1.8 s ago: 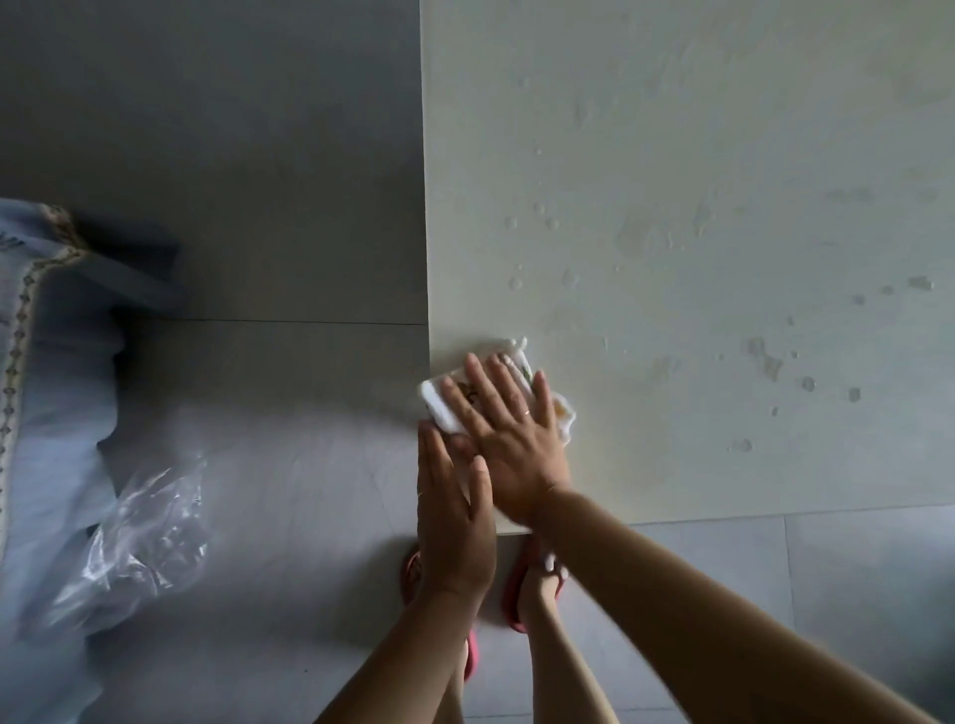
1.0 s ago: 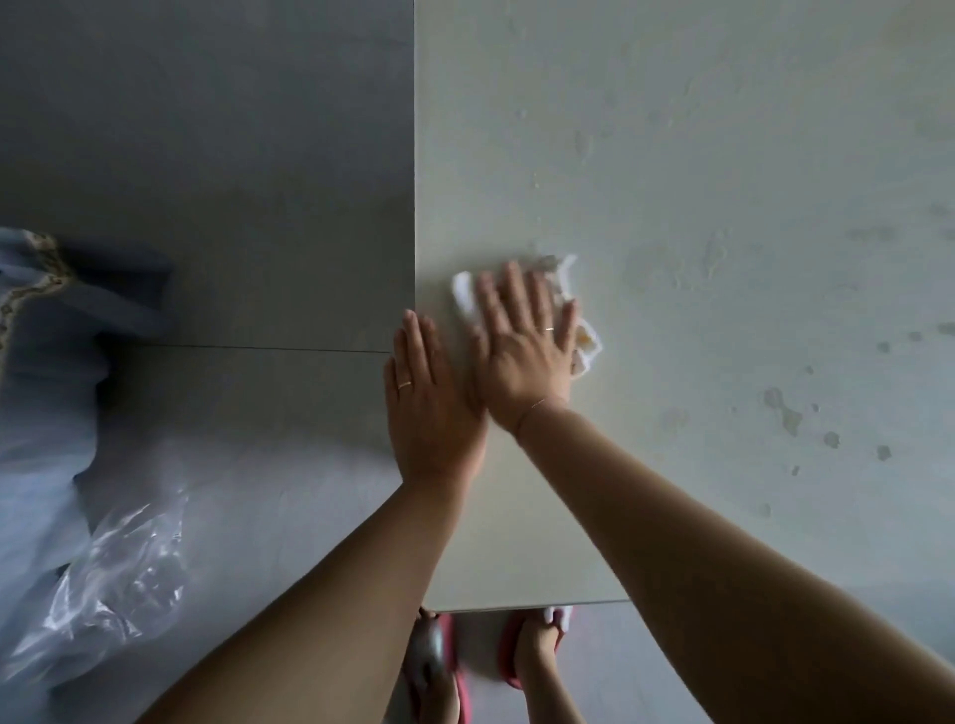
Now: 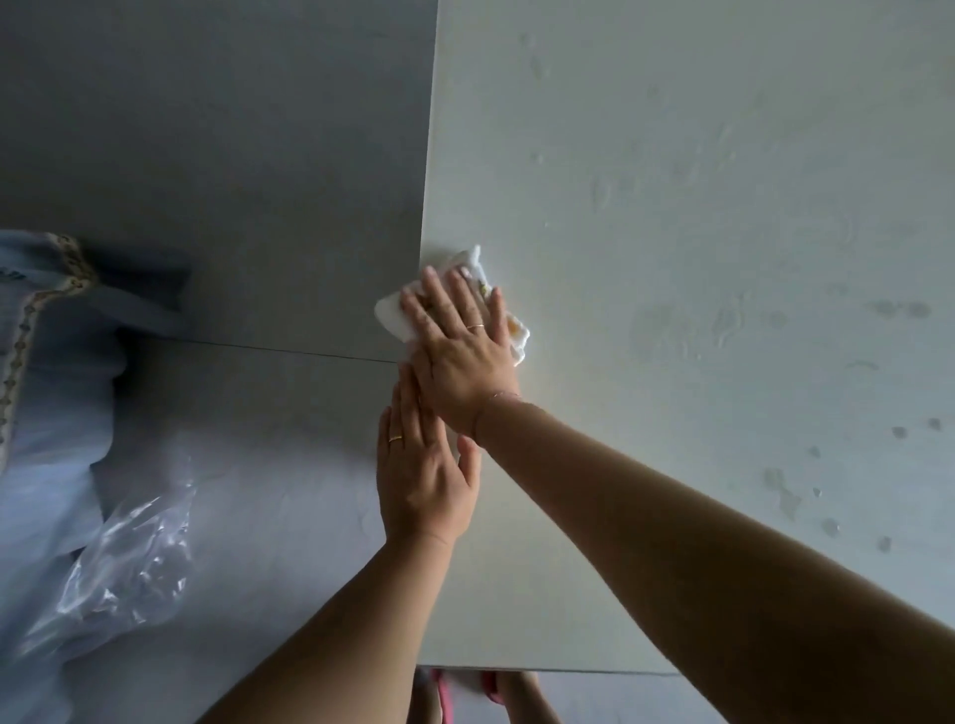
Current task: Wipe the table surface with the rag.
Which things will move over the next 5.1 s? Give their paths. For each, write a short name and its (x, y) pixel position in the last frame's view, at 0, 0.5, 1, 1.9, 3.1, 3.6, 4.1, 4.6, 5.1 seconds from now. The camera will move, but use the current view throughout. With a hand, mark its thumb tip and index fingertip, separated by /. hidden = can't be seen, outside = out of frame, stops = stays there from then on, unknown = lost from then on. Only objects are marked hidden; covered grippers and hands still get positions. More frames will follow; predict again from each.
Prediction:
white rag with yellow print: (452, 316) (474, 281) (463, 266) (506, 167) (509, 69) (507, 17) outside (645, 6) (672, 31)
left hand: (458, 430)/(419, 381) (459, 432)/(420, 383) (458, 434)/(417, 380) (483, 247)/(442, 200) stops
right hand: (418, 336)/(411, 283) (435, 298)/(437, 242) (430, 293)/(422, 235) (468, 179)/(476, 128) (483, 89)/(479, 43) (477, 40)/outside outside (612, 6)/outside (640, 31)/outside

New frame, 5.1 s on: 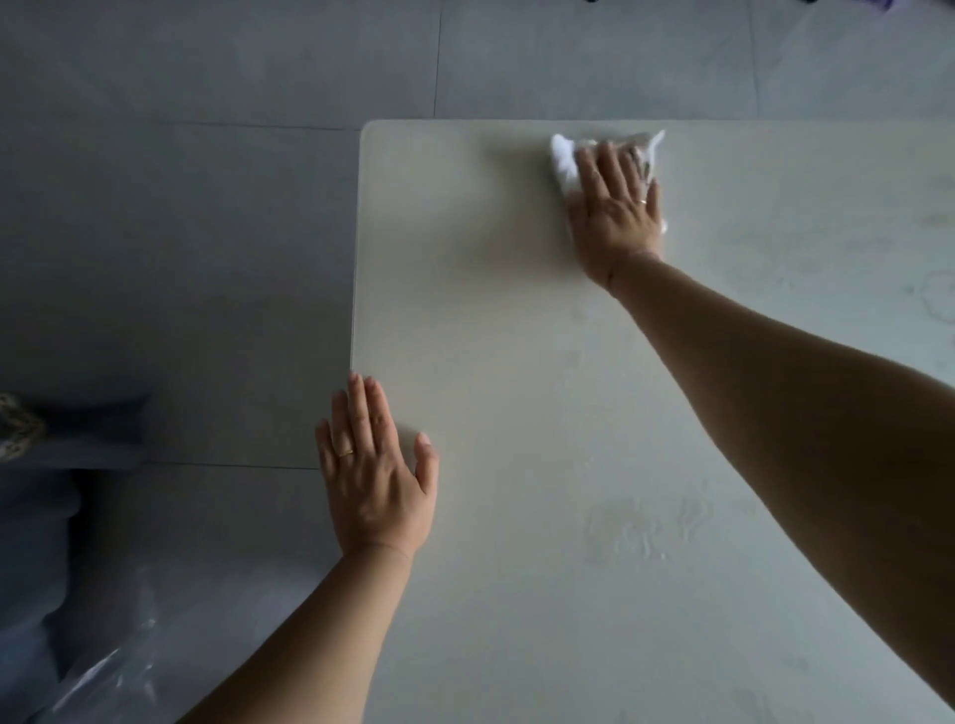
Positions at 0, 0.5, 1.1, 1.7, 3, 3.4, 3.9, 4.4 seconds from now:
white rag with yellow print: (609, 184) (563, 285) (671, 355) (656, 435) (576, 564) (565, 627) (567, 708) outside
left hand: (417, 435)/(368, 386) (494, 478)/(452, 421) (491, 479)/(453, 418) (484, 482)/(451, 421) (492, 591)/(460, 530) (486, 596)/(464, 525) (482, 602)/(464, 532) outside/(462, 661)
right hand: (574, 187)/(581, 145) (534, 300)/(534, 252) (632, 364)/(649, 314) (600, 448)/(631, 388) (546, 589)/(551, 524) (522, 643)/(544, 576) outside/(524, 666) outside/(663, 680)

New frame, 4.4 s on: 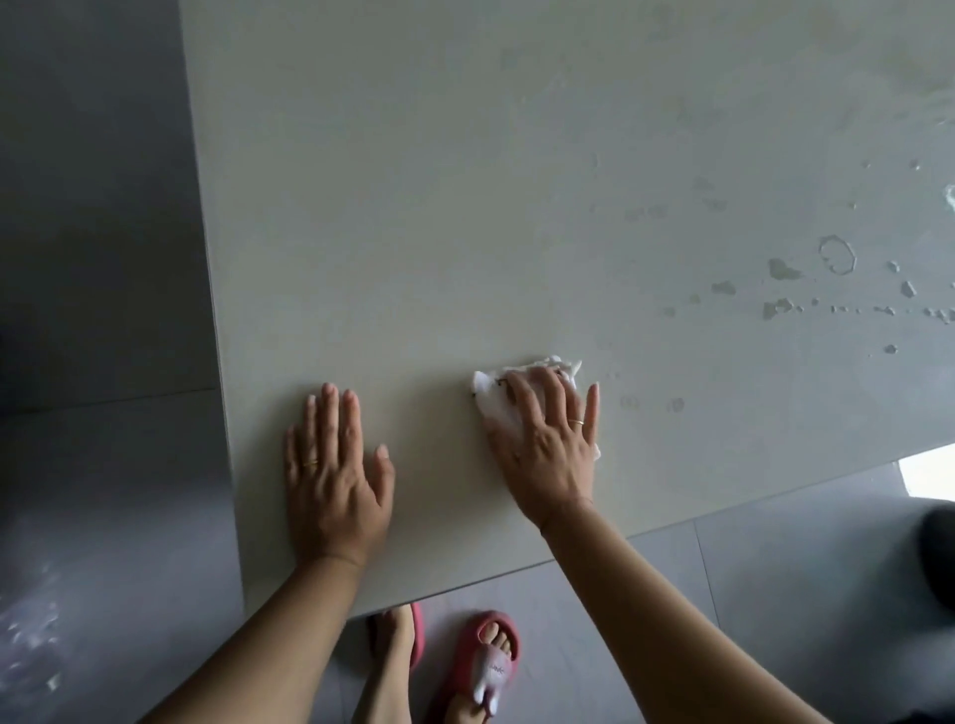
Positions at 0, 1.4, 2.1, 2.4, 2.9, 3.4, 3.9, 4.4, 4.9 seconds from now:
white rag with yellow print: (536, 417) (685, 472) (677, 411) (543, 423) (514, 377) (560, 319) (600, 263) (630, 209) (616, 173)
left hand: (374, 446)/(343, 396) (472, 418)/(429, 368) (461, 424)/(427, 372) (459, 430)/(425, 375) (461, 419)/(424, 382) (480, 323)/(439, 283) (475, 275)/(435, 237) stops
right hand: (492, 421)/(510, 377) (648, 472)/(664, 424) (642, 406)/(663, 365) (498, 441)/(501, 390) (474, 398)/(481, 341) (519, 323)/(536, 275) (559, 269)/(576, 224) (594, 202)/(612, 166) (585, 171)/(599, 131)

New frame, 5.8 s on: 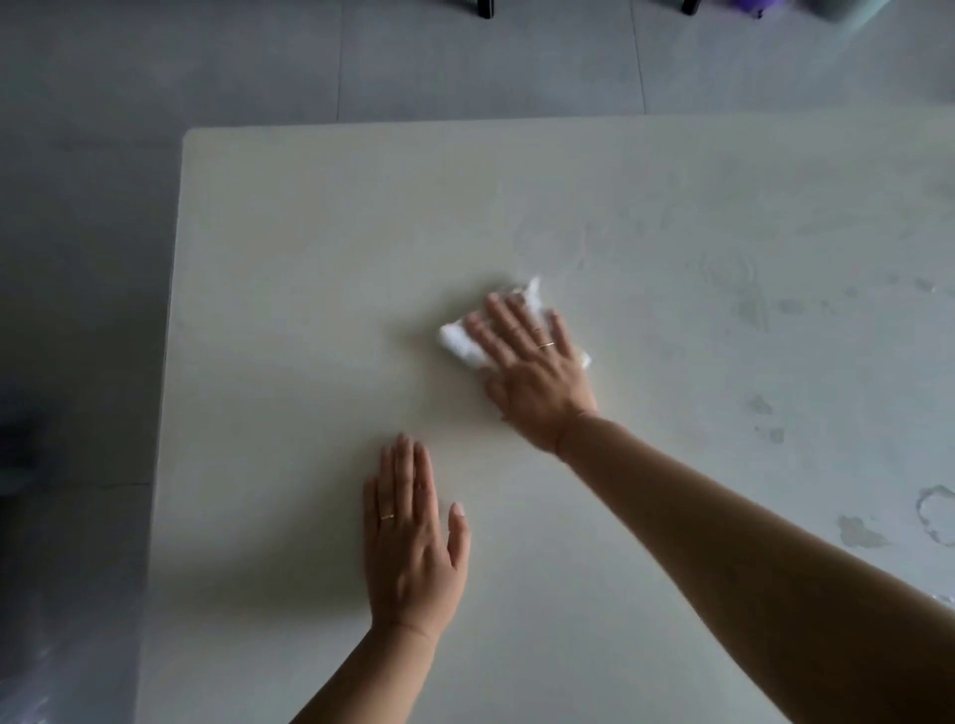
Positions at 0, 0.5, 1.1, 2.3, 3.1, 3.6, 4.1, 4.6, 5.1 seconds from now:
white rag with yellow print: (515, 340) (524, 294) (548, 226) (611, 158) (664, 170) (718, 155) (798, 146) (655, 248) (639, 299)
left hand: (451, 503)/(415, 449) (456, 345)/(430, 304) (456, 353)/(428, 304) (456, 354)/(428, 308) (459, 354)/(423, 306) (592, 353)/(554, 309) (589, 354)/(554, 309) (588, 356)/(554, 309) (592, 345)/(558, 313)
right hand: (490, 368)/(478, 313) (495, 316)/(485, 264) (521, 242)/(515, 196) (579, 163)/(584, 120) (636, 182)/(636, 136) (682, 153)/(699, 110) (766, 142)/(778, 108) (630, 273)/(627, 224) (611, 330)/(605, 276)

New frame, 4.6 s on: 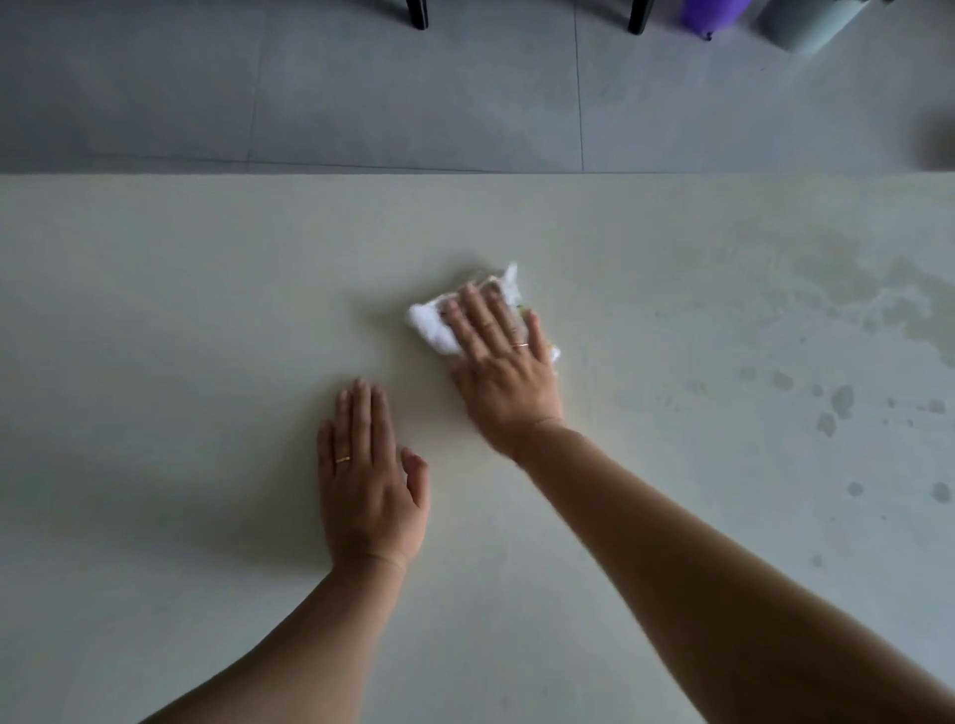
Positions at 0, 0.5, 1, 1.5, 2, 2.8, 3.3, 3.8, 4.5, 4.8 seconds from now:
white rag with yellow print: (485, 328) (460, 389) (504, 464) (495, 484) (569, 520) (514, 624) (533, 695) outside outside outside
left hand: (399, 452)/(369, 394) (397, 442)/(372, 399) (395, 448)/(375, 396) (412, 553)/(395, 489) (410, 573)/(388, 507) (399, 579)/(383, 511) outside/(383, 686) outside outside outside
right hand: (456, 356)/(455, 301) (425, 423)/(423, 361) (461, 491)/(477, 423) (449, 499)/(458, 439) (514, 512)/(553, 454) (475, 646)/(477, 578) (476, 710)/(504, 628) outside/(625, 665) outside outside

